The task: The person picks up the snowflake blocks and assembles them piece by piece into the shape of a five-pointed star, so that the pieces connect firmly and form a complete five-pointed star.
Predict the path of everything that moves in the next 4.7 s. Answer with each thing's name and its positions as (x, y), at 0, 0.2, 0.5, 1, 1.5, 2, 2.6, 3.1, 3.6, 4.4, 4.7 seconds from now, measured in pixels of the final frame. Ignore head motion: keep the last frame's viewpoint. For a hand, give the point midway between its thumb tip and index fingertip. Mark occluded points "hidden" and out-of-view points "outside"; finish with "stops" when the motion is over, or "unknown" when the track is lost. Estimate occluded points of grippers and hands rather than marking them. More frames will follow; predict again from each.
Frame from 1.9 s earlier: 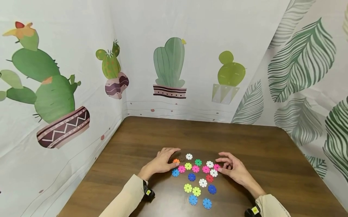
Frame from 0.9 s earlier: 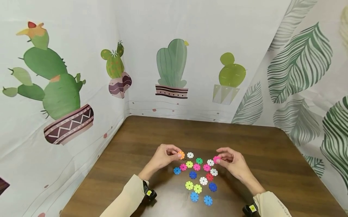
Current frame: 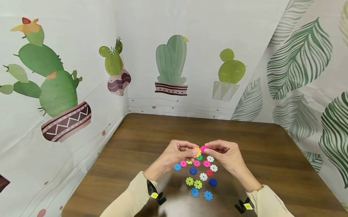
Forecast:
orange snowflake block: (197, 152) (198, 154) (199, 155) (199, 160) (197, 155) (190, 153) (188, 153) (185, 152) (187, 154) (188, 152) (190, 151)
pink snowflake block: (204, 149) (204, 151) (204, 151) (205, 155) (203, 150) (195, 148) (194, 149) (190, 148) (192, 149) (192, 147) (193, 145)
light blue snowflake block: (208, 195) (208, 195) (208, 195) (208, 195) (208, 195) (207, 195) (207, 181) (207, 171) (207, 171) (209, 154) (209, 145)
light blue snowflake block: (195, 192) (195, 192) (195, 192) (195, 192) (195, 192) (195, 192) (193, 179) (195, 170) stops
yellow snowflake block: (189, 181) (189, 181) (189, 181) (189, 181) (189, 181) (189, 181) (187, 173) stops
yellow snowflake block: (198, 184) (198, 184) (198, 184) (198, 184) (198, 184) (198, 184) (197, 173) (200, 166) stops
dark blue snowflake block: (193, 171) (193, 171) (193, 171) (193, 171) (193, 171) (193, 171) (193, 168) (192, 164) stops
white snowflake block: (203, 177) (203, 177) (203, 177) (203, 177) (203, 177) (203, 177) (204, 169) hidden hidden (209, 164) (209, 164)
left hand: (198, 152) (199, 154) (200, 156) (201, 159) (199, 153) (192, 151) (191, 151) (187, 151) (189, 152) (189, 151) (191, 150)
right hand: (207, 149) (206, 151) (206, 153) (206, 157) (205, 155) (203, 198) (199, 183) (206, 171) (206, 172) (209, 155) (211, 148)

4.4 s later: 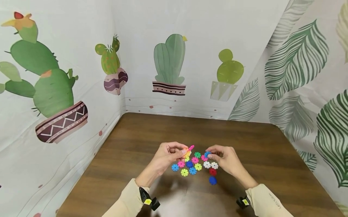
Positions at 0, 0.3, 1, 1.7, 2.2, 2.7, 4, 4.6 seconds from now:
orange snowflake block: (187, 153) (188, 152) (195, 152) (195, 153) (196, 155) (219, 147) (230, 166) (230, 166)
pink snowflake block: (191, 148) (192, 146) (198, 146) (199, 147) (200, 149) (225, 144) (235, 161) (235, 161)
light blue snowflake block: (207, 154) (207, 146) (203, 149) (202, 150) (203, 152) (227, 147) (237, 166) (237, 166)
left hand: (188, 151) (190, 151) (196, 151) (196, 151) (197, 153) (185, 152) (177, 168) (177, 169)
right hand: (208, 155) (209, 149) (204, 152) (203, 154) (205, 154) (227, 150) (215, 179) (213, 179)

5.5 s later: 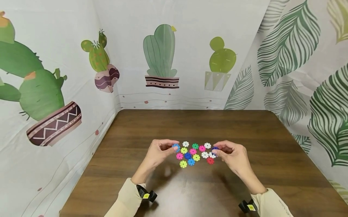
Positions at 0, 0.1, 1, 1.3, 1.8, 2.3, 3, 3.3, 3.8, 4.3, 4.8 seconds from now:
light blue snowflake block: (176, 148) (179, 148) (192, 153) (191, 153) (191, 156) (192, 159) (186, 149) (183, 150) (179, 149) (181, 149) (183, 149)
dark blue snowflake block: (215, 149) (214, 147) (198, 149) (197, 150) (195, 152) (195, 155) (189, 144) (186, 145) (182, 144) (183, 143) (185, 143)
light blue snowflake block: (191, 162) (191, 162) (191, 162) (191, 162) (191, 162) (191, 162) (191, 162) (191, 162) (191, 160) (194, 161) (199, 148)
left hand: (179, 147) (182, 146) (195, 151) (194, 151) (194, 153) (196, 154) (186, 145) (183, 147) (179, 147) (180, 148) (183, 147)
right hand: (214, 150) (214, 149) (201, 149) (201, 151) (199, 153) (200, 157) (199, 154) (192, 160) (191, 161) (193, 162) (199, 148)

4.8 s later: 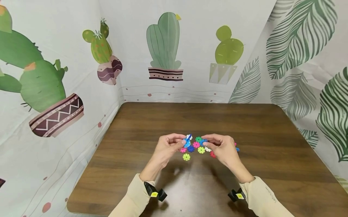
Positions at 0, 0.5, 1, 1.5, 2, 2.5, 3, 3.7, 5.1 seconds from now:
light blue snowflake block: (186, 143) (191, 143) (193, 144) (195, 144) (209, 138) (228, 139) stops
dark blue snowflake block: (189, 137) (194, 136) (196, 137) (199, 137) (214, 133) (232, 136) stops
light blue snowflake block: (203, 142) (199, 138) (199, 140) (200, 141) (215, 136) (233, 139) stops
left hand: (186, 141) (191, 140) (193, 141) (195, 142) (197, 142) (181, 143) (171, 140) (182, 148) (182, 150)
right hand: (203, 142) (201, 140) (201, 141) (203, 143) (218, 138) (236, 139) (217, 149) (212, 153) (216, 152)

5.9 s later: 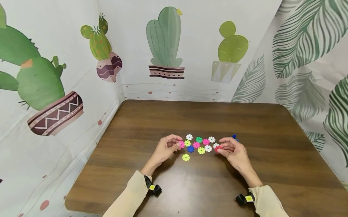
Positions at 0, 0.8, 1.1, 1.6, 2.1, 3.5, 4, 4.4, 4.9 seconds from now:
pink snowflake block: (181, 144) (197, 128) (197, 127) (197, 129) (194, 126) (186, 119) (189, 121) stops
red snowflake block: (219, 148) (208, 124) (204, 122) (200, 125) (198, 122) (191, 115) (194, 117) stops
yellow snowflake block: (186, 157) (186, 157) (186, 157) (186, 157) (186, 157) (188, 142) (198, 120) stops
left hand: (182, 143) (198, 126) (198, 125) (198, 127) (195, 125) (187, 118) (190, 120) stops
right hand: (219, 147) (210, 124) (206, 123) (203, 126) (200, 121) (189, 144) (201, 122) stops

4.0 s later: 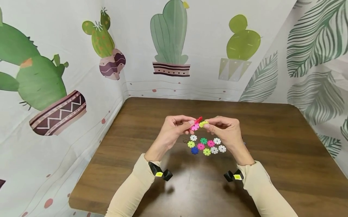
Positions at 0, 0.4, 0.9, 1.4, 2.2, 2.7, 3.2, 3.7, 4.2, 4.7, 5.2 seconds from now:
pink snowflake block: (195, 125) (196, 127) (195, 127) (191, 123) (173, 113) (171, 100) (183, 105) (227, 144) (230, 144) stops
red snowflake block: (200, 120) (201, 120) (200, 120) (195, 116) (176, 107) (174, 94) (185, 97) (211, 123) (235, 146) stops
yellow snowflake block: (203, 124) (204, 123) (203, 125) (199, 121) (180, 110) (179, 97) (189, 100) (232, 144) stops
pink snowflake block: (201, 146) (201, 146) (201, 146) (201, 146) (200, 147) (199, 122) (209, 107) (225, 101) (223, 102) (222, 102) (216, 106)
brown snowflake block: (185, 140) (185, 140) (185, 140) (185, 140) (185, 140) (185, 140) (185, 140) (185, 140) (185, 140) (185, 139) (196, 113)
left hand: (195, 122) (196, 123) (197, 123) (192, 119) (174, 109) (173, 96) (185, 100) (218, 134) (187, 136) (188, 136) (197, 111)
right hand: (207, 125) (207, 124) (206, 126) (204, 125) (199, 148) (200, 121) (212, 106) (229, 100) (226, 101) (226, 101) (220, 106)

